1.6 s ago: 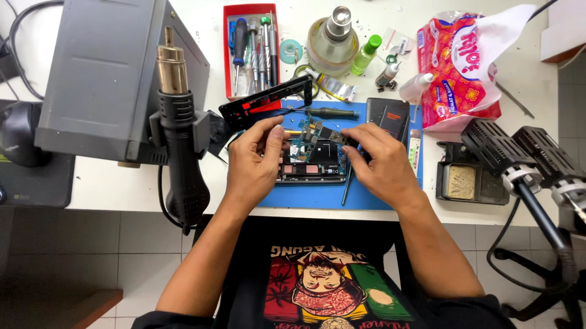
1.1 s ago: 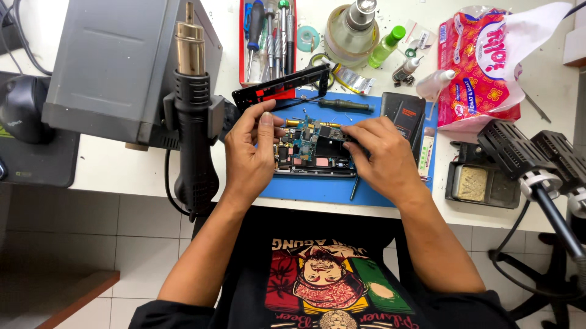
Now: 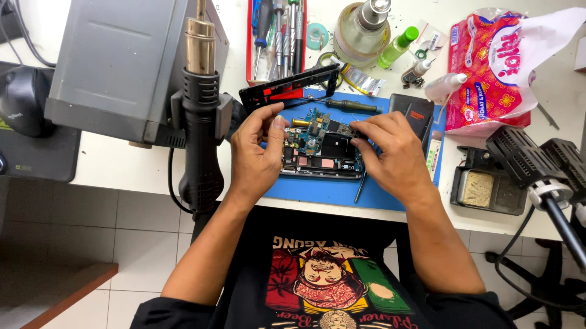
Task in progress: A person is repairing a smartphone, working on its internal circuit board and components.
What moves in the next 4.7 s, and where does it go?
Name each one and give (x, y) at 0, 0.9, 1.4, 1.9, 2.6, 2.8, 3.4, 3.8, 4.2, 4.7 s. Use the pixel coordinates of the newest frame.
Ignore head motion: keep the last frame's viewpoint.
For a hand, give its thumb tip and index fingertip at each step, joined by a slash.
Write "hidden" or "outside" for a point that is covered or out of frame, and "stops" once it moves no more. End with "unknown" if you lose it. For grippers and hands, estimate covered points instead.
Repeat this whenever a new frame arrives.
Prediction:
blue-green phone circuit board: (321, 129) (319, 132) (316, 131) (310, 142) (310, 146) (309, 145) (312, 152) (306, 156) (316, 150) (301, 151)
left hand: (277, 120)/(283, 108) (296, 133)/(301, 126) (293, 132)/(298, 131) (286, 128)/(290, 117) (295, 130)/(296, 112) (300, 138)/(289, 110) (316, 165)/(300, 120) (319, 171)/(298, 120) (275, 161)/(285, 146) (268, 160)/(279, 148)
right hand: (355, 137)/(351, 125) (352, 135)/(348, 125) (349, 134)/(345, 123) (349, 140)/(347, 148) (344, 152)/(340, 146) (339, 158)/(334, 148) (342, 164)/(336, 161) (340, 168)/(333, 164) (349, 161)/(346, 162) (337, 160)/(331, 161)

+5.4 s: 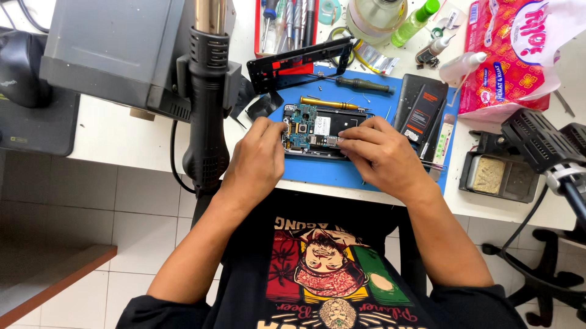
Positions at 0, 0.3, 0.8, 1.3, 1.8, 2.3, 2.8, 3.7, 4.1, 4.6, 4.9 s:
blue-green phone circuit board: (307, 133) (309, 136) (309, 117) (344, 146) stops
left hand: (274, 139)/(286, 128) (278, 139)/(290, 129) (329, 155)/(336, 137) (336, 150)/(332, 146) (334, 151)/(333, 147) (333, 152)/(331, 147) (332, 151)/(331, 146) (334, 146)/(334, 141) stops
right hand: (343, 146)/(338, 147) (346, 148)/(341, 149) (345, 149)/(339, 143) (353, 153)/(352, 128) (365, 153)/(356, 144) (361, 153)/(355, 146) (361, 148)/(354, 141) (357, 154)/(355, 149) (362, 150)/(360, 146) (367, 152)/(362, 150) (388, 149)/(379, 148)

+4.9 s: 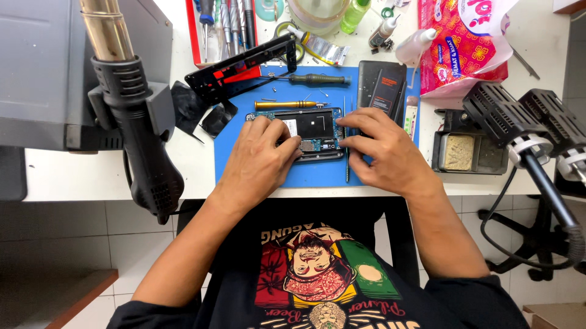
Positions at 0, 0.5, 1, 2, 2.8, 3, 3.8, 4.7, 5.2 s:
blue-green phone circuit board: (309, 144) (308, 144) (284, 144) (273, 144) (271, 145) (270, 146) (267, 146) stops
left hand: (300, 147)/(296, 142) (298, 149)/(298, 142) (258, 133)/(268, 118) (252, 138)/(251, 126) (251, 137)/(252, 133) (251, 137)/(251, 132) (247, 140)/(249, 129) (259, 161)/(253, 137) (264, 157)/(255, 136)
right hand: (352, 144)/(342, 144) (349, 148)/(342, 148) (320, 146)/(323, 141) (318, 149)/(321, 144) (316, 148)/(318, 141) (316, 149)/(316, 141) (293, 153)/(294, 147) stops

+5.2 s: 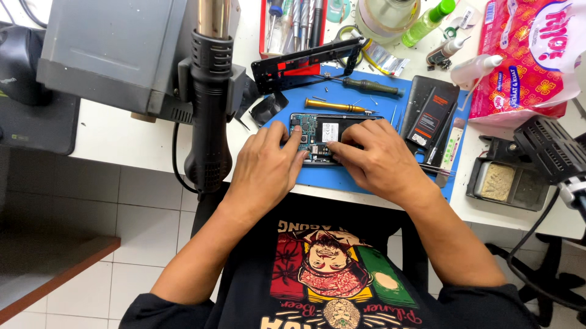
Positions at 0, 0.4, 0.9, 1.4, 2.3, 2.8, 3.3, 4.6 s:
left hand: (307, 151)/(301, 129) (308, 149)/(302, 125) (312, 147)/(297, 119) (312, 147)/(297, 120) (308, 143)/(298, 120) (303, 137)/(299, 120) (303, 132)/(297, 113) (293, 133)/(295, 120)
right hand: (335, 152)/(334, 147) (333, 154)/(334, 148) (334, 152)/(336, 149) (333, 155)/(336, 152) (335, 154)/(336, 152) (323, 149)/(317, 137) (324, 148)/(319, 136) (324, 152)/(314, 137)

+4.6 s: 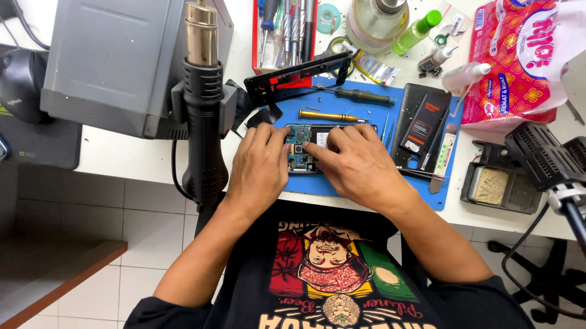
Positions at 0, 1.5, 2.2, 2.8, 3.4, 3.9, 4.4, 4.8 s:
blue-green phone circuit board: (300, 152) (301, 154) (342, 159) (306, 135) (349, 159) stops
opened smartphone chassis: (320, 148) (320, 148) (334, 150) (337, 147) (337, 149) (337, 144) stops
left hand: (287, 143)/(289, 131) (281, 164)/(295, 148) (328, 165)/(336, 154) (339, 170)/(347, 164) (334, 172)/(345, 163) (340, 155)/(336, 154) (340, 154)/(336, 153) (345, 159)/(337, 153)
right hand: (317, 161)/(308, 147) (304, 148)/(292, 128) (375, 160)/(374, 157) (362, 170)/(359, 164) (364, 167)/(362, 162) (367, 161)/(365, 159) stops

